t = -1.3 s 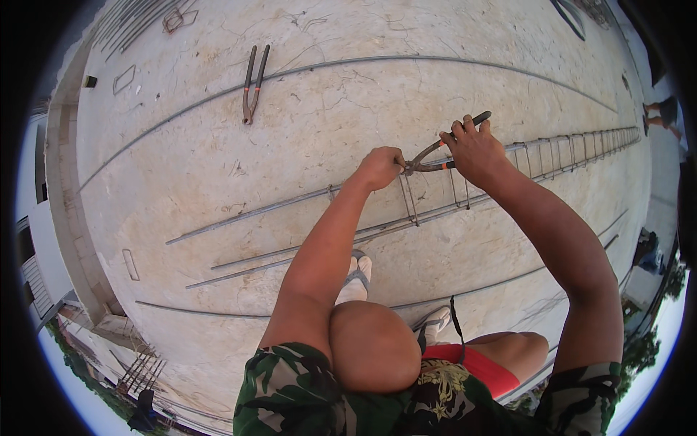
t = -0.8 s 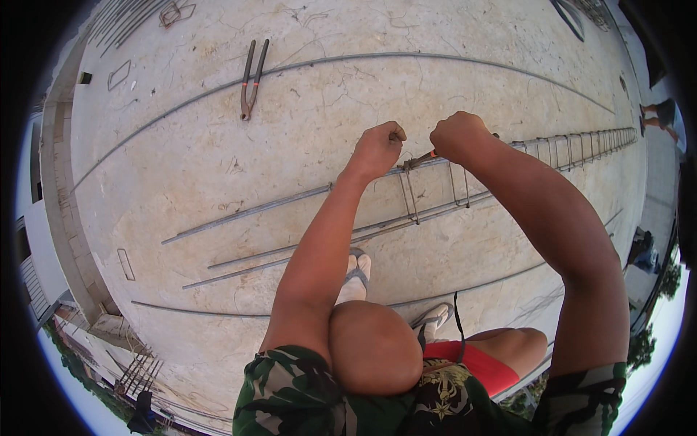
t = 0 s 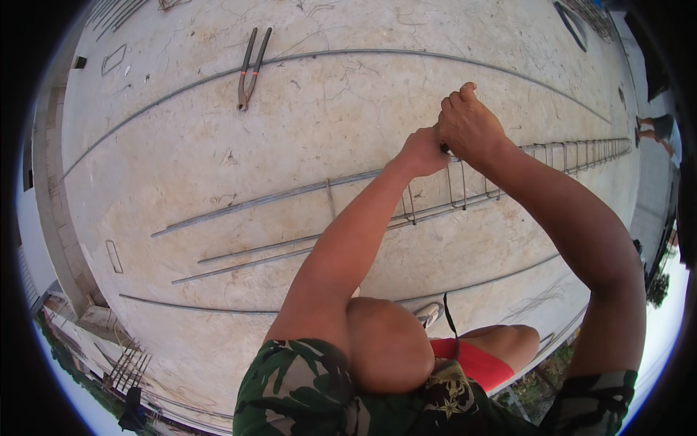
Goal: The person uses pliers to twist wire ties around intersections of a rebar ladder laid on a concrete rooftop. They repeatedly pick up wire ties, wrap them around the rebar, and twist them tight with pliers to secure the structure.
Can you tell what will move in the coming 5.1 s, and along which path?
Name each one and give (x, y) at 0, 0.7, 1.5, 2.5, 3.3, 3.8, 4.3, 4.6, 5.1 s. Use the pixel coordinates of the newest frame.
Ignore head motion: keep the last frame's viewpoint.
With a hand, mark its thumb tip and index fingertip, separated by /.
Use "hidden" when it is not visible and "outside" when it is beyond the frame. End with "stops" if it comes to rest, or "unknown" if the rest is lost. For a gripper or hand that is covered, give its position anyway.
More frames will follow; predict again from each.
long tying pliers with black and orange handles: (445, 146) (457, 153) (456, 164) (480, 177) (492, 183) stops
left hand: (452, 157)/(444, 143) (467, 162)/(454, 137) (474, 166)/(466, 145) (405, 162)/(396, 134) (430, 156)/(425, 142) (447, 144)/(442, 139) (494, 199)/(491, 191) (463, 251)/(474, 224) (450, 253)/(463, 222)
right hand: (459, 138)/(457, 122) (485, 158)/(479, 148) (485, 163)/(491, 157) (484, 204)/(499, 186) (447, 291)/(450, 271) (460, 321)/(462, 302) (547, 322)/(549, 299) (509, 302)/(513, 304) (500, 314)/(495, 325)

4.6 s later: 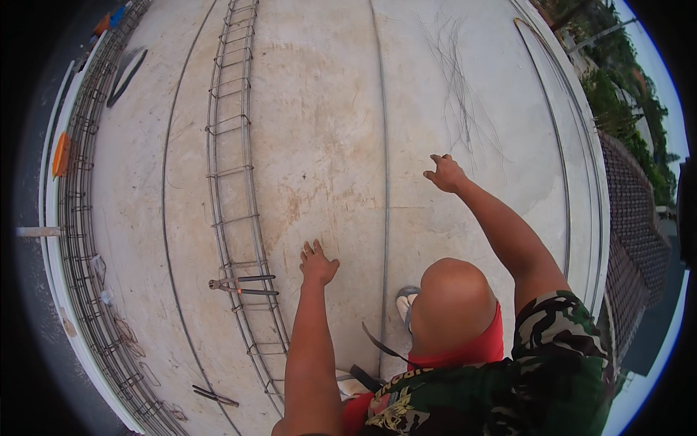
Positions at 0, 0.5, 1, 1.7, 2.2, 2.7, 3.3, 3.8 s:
thin strand of tie wire: hidden hidden (480, 129) (473, 129) (427, 165) (443, 233) (477, 308) (559, 221)
left hand: (337, 264)/(312, 243) (340, 277)/(311, 254) (330, 282)/(305, 256) (333, 281)/(307, 256) (335, 279)/(309, 255) (346, 270)/(318, 249) (312, 372)/(299, 357) outside
right hand: (424, 175)/(434, 157) (460, 147)/(479, 147) (489, 159)/(503, 156) (476, 159)/(476, 158) (429, 174)/(425, 171) (468, 309)/(468, 308) (522, 343)/(522, 343) (603, 272)/(598, 274)

